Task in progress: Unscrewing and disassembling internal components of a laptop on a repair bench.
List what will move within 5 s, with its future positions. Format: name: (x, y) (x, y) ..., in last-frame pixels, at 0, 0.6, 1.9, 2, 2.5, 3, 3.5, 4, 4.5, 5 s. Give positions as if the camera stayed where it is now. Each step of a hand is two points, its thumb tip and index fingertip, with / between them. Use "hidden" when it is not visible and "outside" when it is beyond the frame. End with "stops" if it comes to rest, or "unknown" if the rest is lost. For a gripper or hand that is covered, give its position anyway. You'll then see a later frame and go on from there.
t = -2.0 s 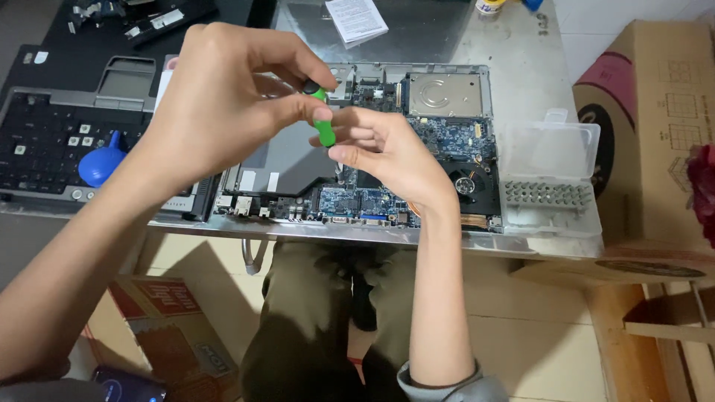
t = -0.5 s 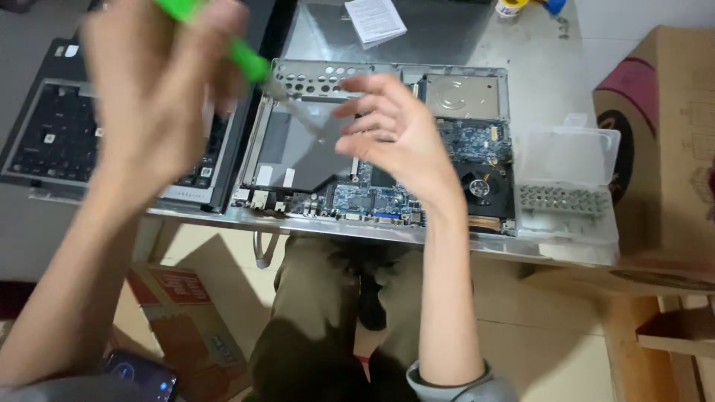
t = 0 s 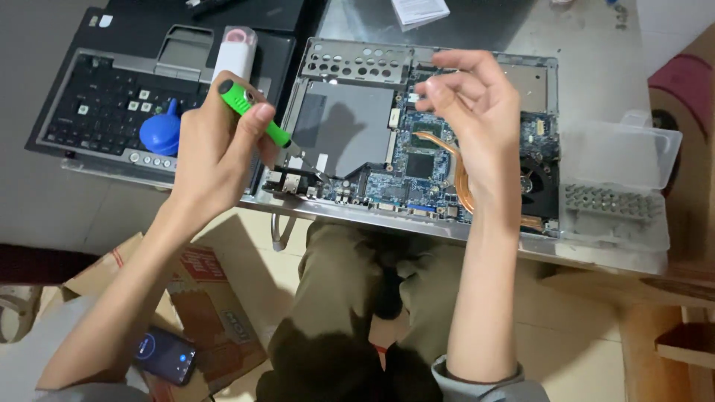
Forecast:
green-handled screwdriver: (271, 131) (276, 131) (327, 138) (325, 138) (316, 143) (323, 138) (318, 144) (318, 140) (317, 134) (317, 144)
left hand: (268, 104)/(262, 110) (277, 108)/(269, 107) (331, 116)/(307, 107) (310, 122)/(297, 104) (292, 133)/(311, 103) (298, 132)/(323, 115) (313, 124)/(301, 112) (319, 136)/(310, 102) (317, 119)/(313, 95) (295, 121)/(301, 96)
right hand: (428, 87)/(435, 60) (374, 111)/(366, 93) (310, 151)/(310, 145) (315, 156)/(306, 149) (314, 148)/(300, 126) (307, 149)/(315, 115) (288, 160)/(303, 104) (306, 154)/(326, 146) (318, 144)/(305, 126) (323, 165)/(310, 146)

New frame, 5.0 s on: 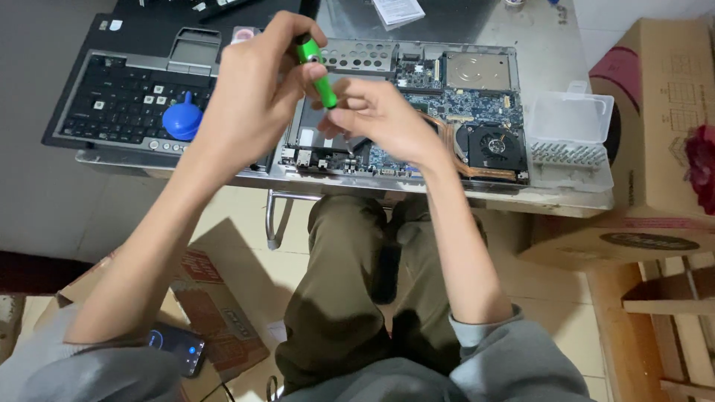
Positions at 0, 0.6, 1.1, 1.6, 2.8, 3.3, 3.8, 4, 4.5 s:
green-handled screwdriver: (325, 93) (341, 117) (355, 129) (356, 125) (360, 123) (361, 123) (348, 123) (353, 118) (354, 122)
left hand: (310, 67)/(318, 41) (328, 102)/(342, 72) (347, 125)/(362, 95) (347, 105)/(367, 99) (350, 122)/(388, 106) (366, 110)/(358, 95) (363, 111)/(364, 74) (356, 92)/(325, 101) (341, 126)/(357, 117)
right hand: (328, 117)/(315, 103) (344, 141)/(334, 139) (354, 159)/(339, 139) (353, 138)/(342, 106) (359, 145)/(350, 132) (345, 154)/(363, 130) (350, 146)/(353, 113) (347, 143)/(343, 127) (347, 143)/(343, 137)

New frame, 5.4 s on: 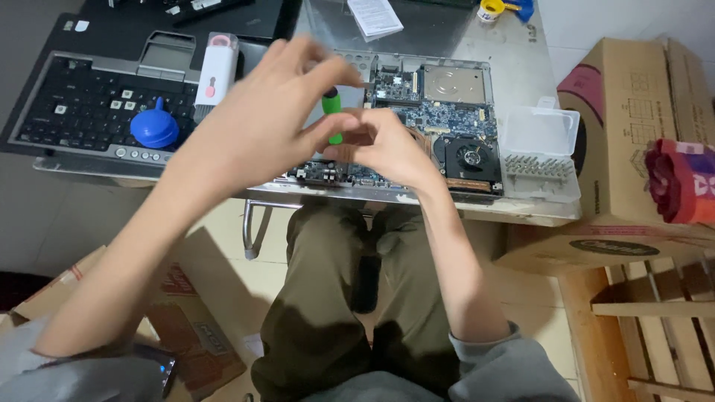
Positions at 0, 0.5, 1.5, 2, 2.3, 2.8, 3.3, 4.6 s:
green-handled screwdriver: (335, 130) (336, 127) (419, 133) (431, 133) (432, 132) (436, 137) (425, 140) (455, 89)
left hand: (338, 121)/(351, 82) (318, 128)/(362, 104) (415, 140)/(429, 111) (450, 100)/(458, 73) (434, 131)/(456, 117) (443, 117)/(485, 87) (454, 110)/(458, 86) (478, 61)/(467, 61)
right hand: (328, 156)/(321, 139) (335, 153)/(331, 142) (411, 150)/(398, 143) (412, 156)/(415, 140) (425, 148)/(421, 116) (421, 159)/(422, 125) (417, 164)/(419, 136) (488, 115)/(480, 88)

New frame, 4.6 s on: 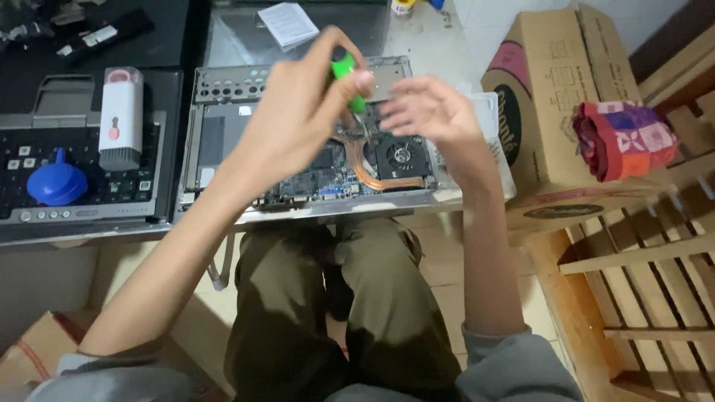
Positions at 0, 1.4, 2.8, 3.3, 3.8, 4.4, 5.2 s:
green-handled screwdriver: (354, 98) (386, 85) (415, 57) (430, 83) (432, 90) (423, 98) (427, 93)
left hand: (366, 69)/(361, 69) (417, 63)/(384, 60) (434, 53)/(412, 39) (446, 77)/(421, 72) (436, 71)/(448, 68) (437, 61)/(423, 56) (443, 70)/(456, 41)
right hand: (405, 114)/(393, 89) (380, 131)/(365, 111) (413, 72)/(412, 61) (430, 94)/(428, 88) (424, 116)/(421, 79) (413, 120)/(427, 91) (433, 114)/(424, 93)

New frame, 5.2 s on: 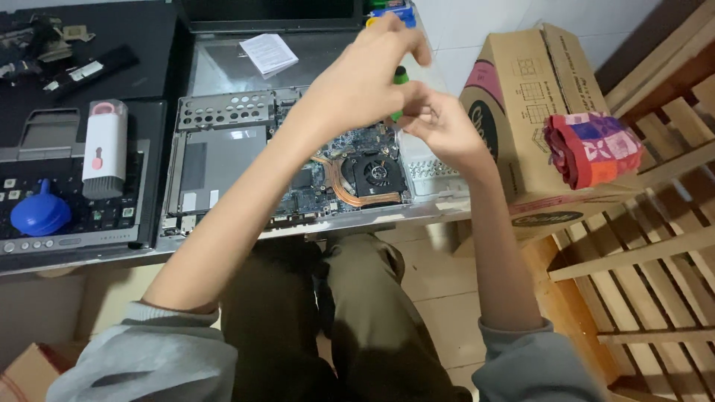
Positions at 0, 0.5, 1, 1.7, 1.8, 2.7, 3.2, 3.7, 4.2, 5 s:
green-handled screwdriver: (397, 109) (401, 107) (408, 112) (370, 86) (346, 79) (298, 96) (272, 83) (277, 91) (279, 91) (293, 90)
left hand: (408, 88)/(417, 60) (398, 87)/(405, 76) (416, 96)/(409, 69) (388, 67)/(381, 34) (371, 54)/(356, 17) (306, 70)/(288, 63) (277, 55)/(265, 68) (277, 65)/(271, 70) (278, 65)/(272, 58) (295, 70)/(282, 45)
right hand: (404, 128)/(395, 109) (390, 134)/(384, 108) (383, 132)/(404, 111) (359, 128)/(350, 114) (358, 130)/(340, 122) (317, 138)/(307, 139) (312, 123)/(300, 112) (311, 132)/(301, 128) (311, 132)/(302, 130) (316, 130)/(314, 132)

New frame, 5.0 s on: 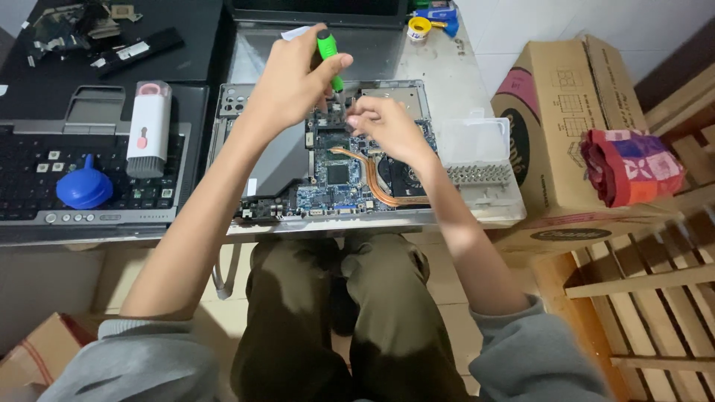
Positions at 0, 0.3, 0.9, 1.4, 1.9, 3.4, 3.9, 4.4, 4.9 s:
green-handled screwdriver: (336, 80) (347, 81) (339, 82) (358, 77) (358, 74) (358, 75) (410, 141) (338, 109) (336, 107)
small metal screw: hidden hidden hidden hidden hidden (443, 56) (490, 92) (509, 136) hidden
left hand: (344, 60)/(332, 33) (358, 62)/(347, 59) (350, 61)/(340, 57) (367, 53)/(353, 57) (369, 50)/(353, 59) (319, 60)/(329, 66) (393, 159)/(403, 166) (326, 122)/(344, 134) (324, 124)/(342, 136)
right hand: (353, 122)/(349, 124) (365, 119)/(361, 120) (390, 94)/(378, 93) (391, 98)/(380, 99) (378, 110)/(366, 106) (452, 53)/(439, 49) (494, 87)/(494, 89) (507, 141)/(519, 129) (495, 161)/(500, 160)

